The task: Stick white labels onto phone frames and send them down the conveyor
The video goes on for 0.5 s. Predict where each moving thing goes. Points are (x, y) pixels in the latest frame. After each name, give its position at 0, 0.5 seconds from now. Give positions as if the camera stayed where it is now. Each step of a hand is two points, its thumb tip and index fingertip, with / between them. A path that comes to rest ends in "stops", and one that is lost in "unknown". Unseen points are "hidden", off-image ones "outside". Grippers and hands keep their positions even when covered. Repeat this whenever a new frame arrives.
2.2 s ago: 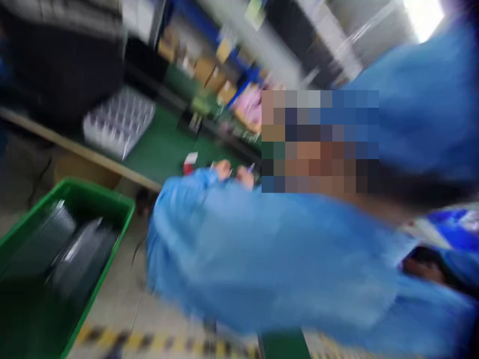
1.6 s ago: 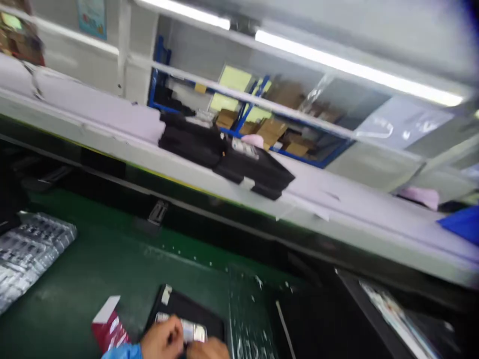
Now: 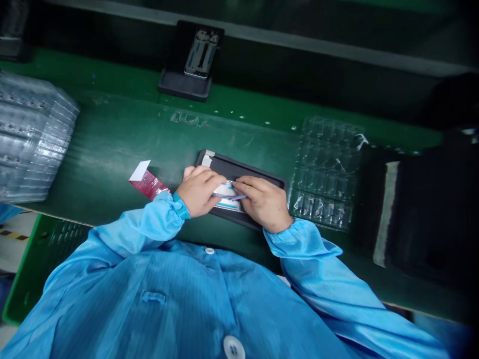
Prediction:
purple tweezers: (234, 196) (245, 201)

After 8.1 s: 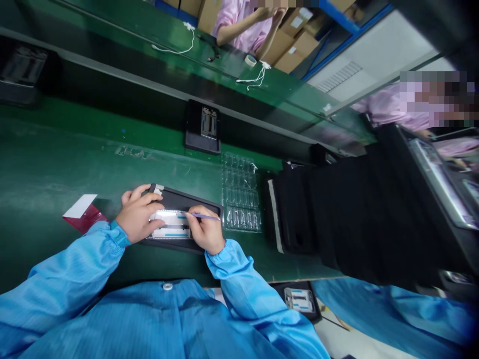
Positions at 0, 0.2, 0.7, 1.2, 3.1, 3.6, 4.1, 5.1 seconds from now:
black tray with phone frame: (180, 219) (180, 219) (180, 219) (179, 231) (160, 102) stops
black tray with phone frame: (204, 127) (204, 127) (204, 127) (204, 127) (217, 127) (219, 127) (200, 141) (164, 202)
red backing strip with white labels: (85, 214) (85, 214) (85, 214) (85, 214) (95, 236) (112, 252) (90, 257) (147, 278)
purple tweezers: (202, 216) (203, 216) (202, 218) (163, 249) (215, 124) (214, 142) (177, 158) (173, 241)
left hand: (163, 220)/(164, 209) (163, 220)/(164, 210) (162, 220)/(164, 209) (152, 209)/(156, 202) (72, 205)/(66, 190) (97, 234)/(95, 217) (61, 246)/(43, 218) (153, 258)/(149, 227)
right hand: (189, 214)/(188, 216) (189, 214)/(188, 216) (193, 215)/(190, 216) (175, 248)/(176, 246) (214, 126)/(218, 124) (218, 149)/(220, 143) (184, 168)/(188, 158) (154, 255)/(156, 245)

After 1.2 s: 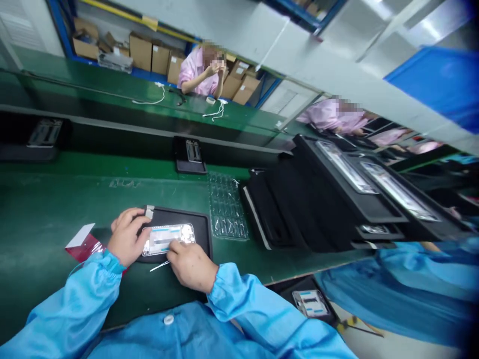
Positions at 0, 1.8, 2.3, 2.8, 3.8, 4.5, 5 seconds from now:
black tray with phone frame: (172, 242) (144, 144) stops
black tray with phone frame: (190, 156) (194, 154) (195, 154) (179, 166) (157, 223) stops
red backing strip with white labels: (85, 244) (95, 265) (112, 281) (92, 284) (148, 292) (140, 284) (141, 286)
purple tweezers: (160, 265) (191, 152) (193, 166) (162, 182) (167, 250) (176, 242) (183, 264)
left hand: (146, 228)/(149, 221) (75, 236)/(68, 224) (96, 264)/(95, 246) (67, 273)/(50, 250) (151, 268)/(145, 239) (155, 249)/(155, 246) (155, 250)/(154, 253)
right hand: (171, 262)/(172, 261) (191, 154)/(193, 151) (197, 171)/(198, 166) (169, 189)/(171, 181) (152, 264)/(153, 258) (165, 251)/(166, 247) (166, 262)/(164, 253)

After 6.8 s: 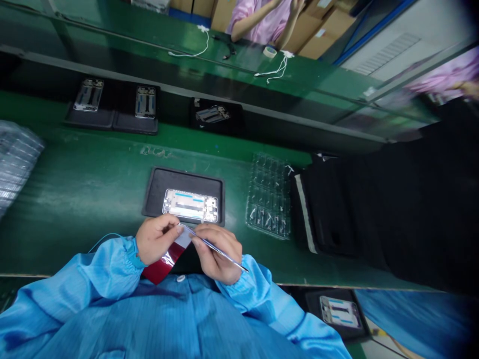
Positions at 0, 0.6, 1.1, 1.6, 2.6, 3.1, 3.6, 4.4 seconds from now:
black tray with phone frame: (185, 197) (185, 197) (185, 197) (185, 197) (185, 197) (186, 196) (189, 202) (202, 217)
red backing strip with white labels: (168, 255) (129, 226) (108, 210) stops
purple tweezers: (220, 252) (185, 223) (181, 224) (182, 220) (191, 206) (278, 207) (284, 169) (286, 160)
clear plastic compartment tray: (269, 195) (269, 195) (269, 195) (269, 195) (269, 195) (276, 192) (258, 204) (262, 209)
right hand: (196, 241)/(193, 237) (171, 217)/(167, 215) (170, 218)/(166, 216) (170, 215)/(168, 213) (180, 207)/(179, 208) (277, 208)/(279, 202) (281, 177)/(286, 172) (282, 163)/(286, 162)

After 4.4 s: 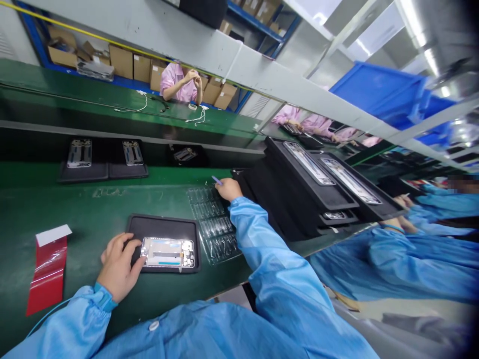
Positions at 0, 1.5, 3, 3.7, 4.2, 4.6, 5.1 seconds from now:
purple tweezers: (217, 181) (204, 175) (153, 250) (176, 250) (168, 251) (169, 254) (169, 256)
left hand: (140, 255)/(141, 243) (143, 245)/(142, 240) (144, 252)/(143, 243) (153, 254)/(154, 235) (154, 259)/(155, 241) stops
right hand: (215, 184)/(218, 182) (196, 183)/(197, 179) (145, 260)/(143, 250) (182, 242)/(177, 241) (177, 242)/(173, 241) (177, 243)/(173, 242) (180, 249)/(174, 241)

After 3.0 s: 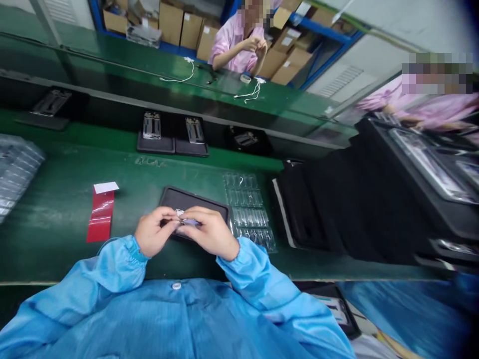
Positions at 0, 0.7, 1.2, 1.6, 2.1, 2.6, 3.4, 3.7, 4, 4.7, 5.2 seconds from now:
black tray with phone frame: (192, 135) (192, 135) (192, 135) (192, 135) (192, 135) (192, 135) (192, 135) (192, 135) (192, 135) (192, 135) (239, 134)
purple tweezers: (188, 221) (206, 227) (197, 226) (198, 228) (198, 231) (201, 229) (231, 215) (229, 221) (226, 222) (223, 223) (232, 145)
left hand: (178, 221)/(177, 213) (184, 225)/(187, 208) (184, 229)/(187, 213) (184, 229)/(187, 214) (184, 228)/(186, 214) (188, 228)/(193, 216) (191, 228)/(195, 219) (191, 228)/(196, 219) (191, 228)/(196, 220) (191, 228)/(195, 219) (184, 239)/(187, 233)
right hand: (179, 228)/(178, 219) (214, 221)/(209, 219) (208, 220)/(204, 218) (208, 221)/(203, 219) (209, 227)/(204, 219) (211, 230)/(204, 219) (227, 214)/(219, 209) (216, 217)/(215, 220) (214, 218)/(212, 221) (213, 221)/(211, 223) (231, 147)/(235, 142)

